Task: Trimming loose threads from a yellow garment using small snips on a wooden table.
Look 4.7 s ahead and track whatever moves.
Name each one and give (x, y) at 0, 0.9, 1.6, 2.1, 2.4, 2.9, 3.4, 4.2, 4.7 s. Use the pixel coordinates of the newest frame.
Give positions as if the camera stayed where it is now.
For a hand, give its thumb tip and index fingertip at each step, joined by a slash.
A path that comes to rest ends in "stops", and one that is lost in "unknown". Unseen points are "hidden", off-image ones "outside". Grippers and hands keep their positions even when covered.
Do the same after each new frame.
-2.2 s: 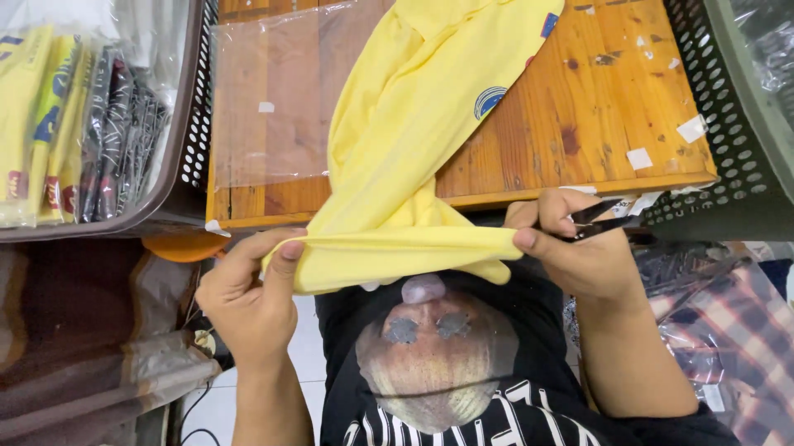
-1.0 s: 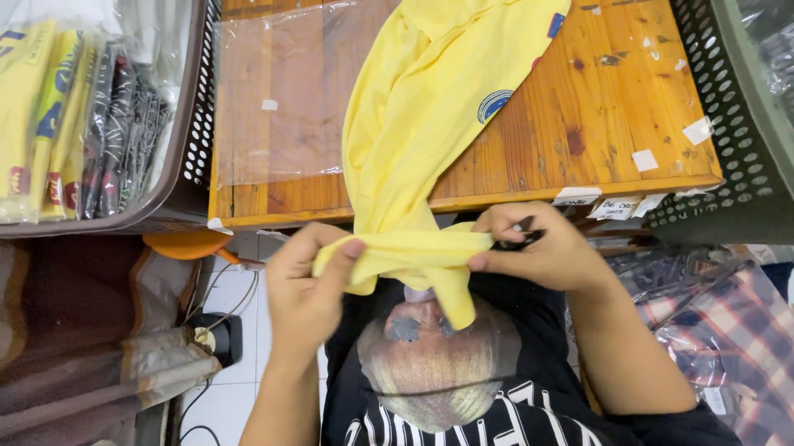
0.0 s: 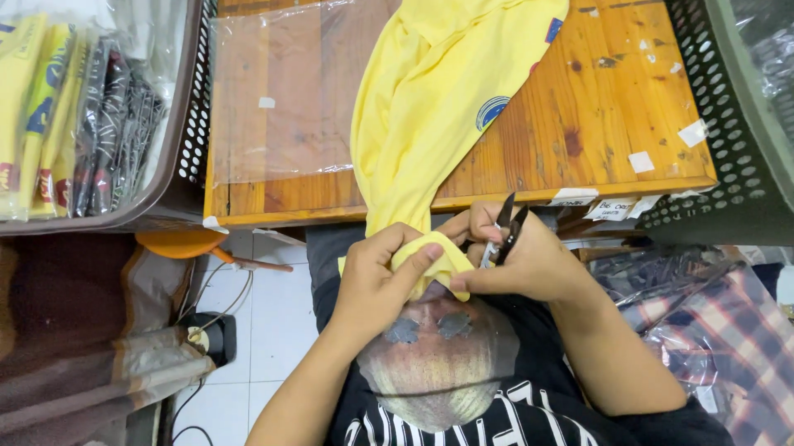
small black thread snips: (504, 235) (545, 232) (549, 226) (536, 228) (543, 240) (545, 266) (533, 233) (469, 265) (467, 265)
left hand: (436, 247)/(429, 261) (316, 211)/(325, 225) (315, 204)/(306, 198) (463, 272)/(480, 258) (459, 264)/(467, 262) (459, 272)/(455, 265) stops
right hand: (447, 287)/(495, 248) (490, 264)/(542, 244) (500, 267)/(543, 243) (486, 268)/(527, 243) (481, 262)/(531, 253) (468, 264)/(529, 286) (491, 239)/(515, 251) (487, 234)/(493, 276) (487, 233)/(502, 282)

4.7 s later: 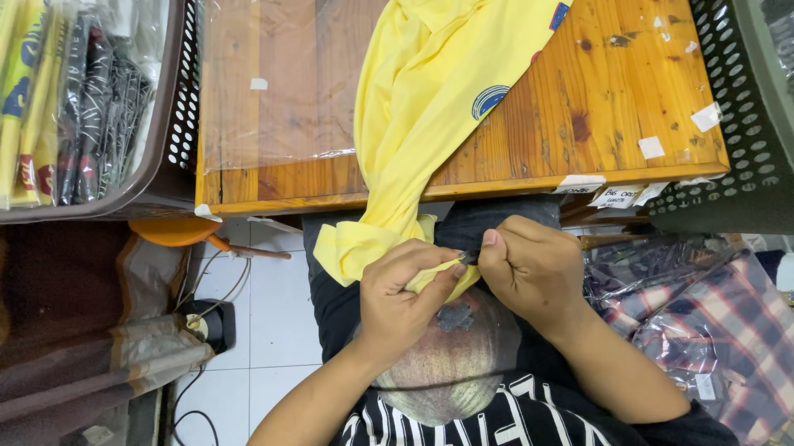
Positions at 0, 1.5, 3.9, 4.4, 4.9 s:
yellow T-shirt: (422, 114) (422, 115) hidden hidden (477, 61)
small black thread snips: (470, 258) hidden hidden outside outside
right hand: (493, 224)/(507, 275) (551, 199)/(519, 259) outside outside outside

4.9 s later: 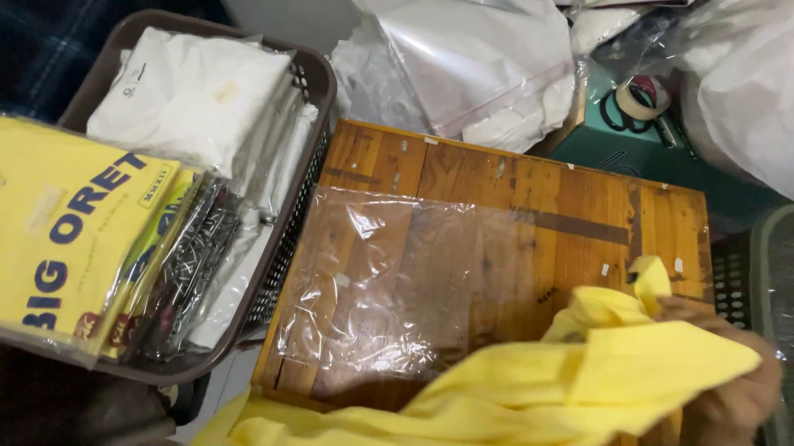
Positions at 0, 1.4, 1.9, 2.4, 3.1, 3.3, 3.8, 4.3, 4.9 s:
yellow T-shirt: (546, 390) hidden hidden (497, 409) (536, 374) (501, 309) (533, 364) (517, 365) (470, 341)
clear plastic garment bag: (397, 285) (134, 171) (92, 178) hidden hidden hidden hidden hidden hidden
left hand: outside/(270, 445) (123, 159)/outside (114, 257)/(4, 337) (159, 294)/(37, 352) (316, 333)/(323, 323) (221, 250)/(235, 245) outside (469, 379)/(452, 382) outside

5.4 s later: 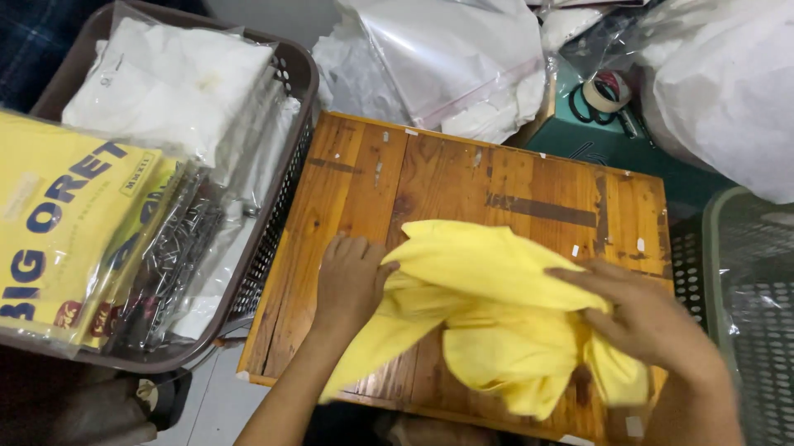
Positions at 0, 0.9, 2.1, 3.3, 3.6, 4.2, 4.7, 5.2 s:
yellow T-shirt: (496, 310) (428, 302) (473, 303) (441, 271) (458, 263) (474, 269) (475, 284) (472, 288)
left hand: (397, 263)/(381, 262) (341, 310)/(351, 264) (249, 163)/(244, 152) (390, 349)/(377, 283) (393, 354)/(383, 283) (389, 405)/(388, 343) (312, 216)/(314, 207) (282, 194)/(285, 196)
right hand: (579, 316)/(545, 273) (544, 389)/(576, 343) (786, 254)/(766, 272) (518, 325)/(528, 284) (677, 179)/(672, 182) (588, 283)/(602, 244) (599, 297)/(614, 259) (599, 296)/(614, 258)

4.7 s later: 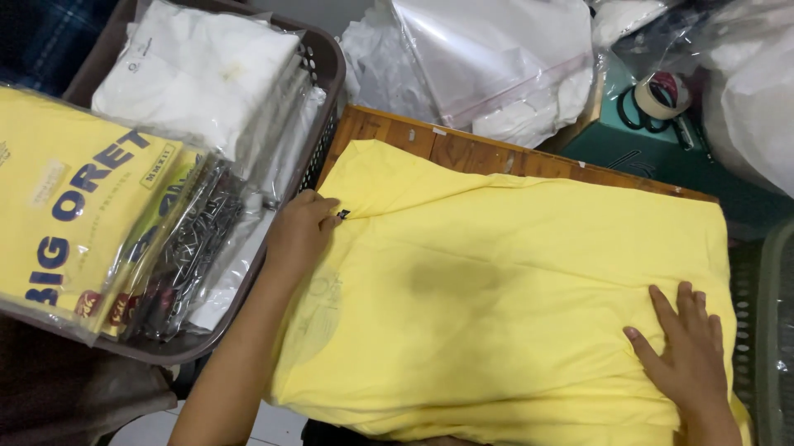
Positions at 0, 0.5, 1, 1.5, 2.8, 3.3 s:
yellow T-shirt: (496, 304) (492, 309) (494, 308) (493, 302) (491, 295) (473, 283)
left hand: (331, 218)/(334, 209) (301, 197)/(304, 198) (230, 162)/(231, 162) (393, 235)/(386, 198) (393, 351)/(391, 286) (318, 355)/(309, 339)
right hand: (632, 329)/(653, 288) (632, 328)/(653, 287) (631, 326)/(652, 286) (687, 243)/(696, 215) (647, 444)/(685, 414) outside

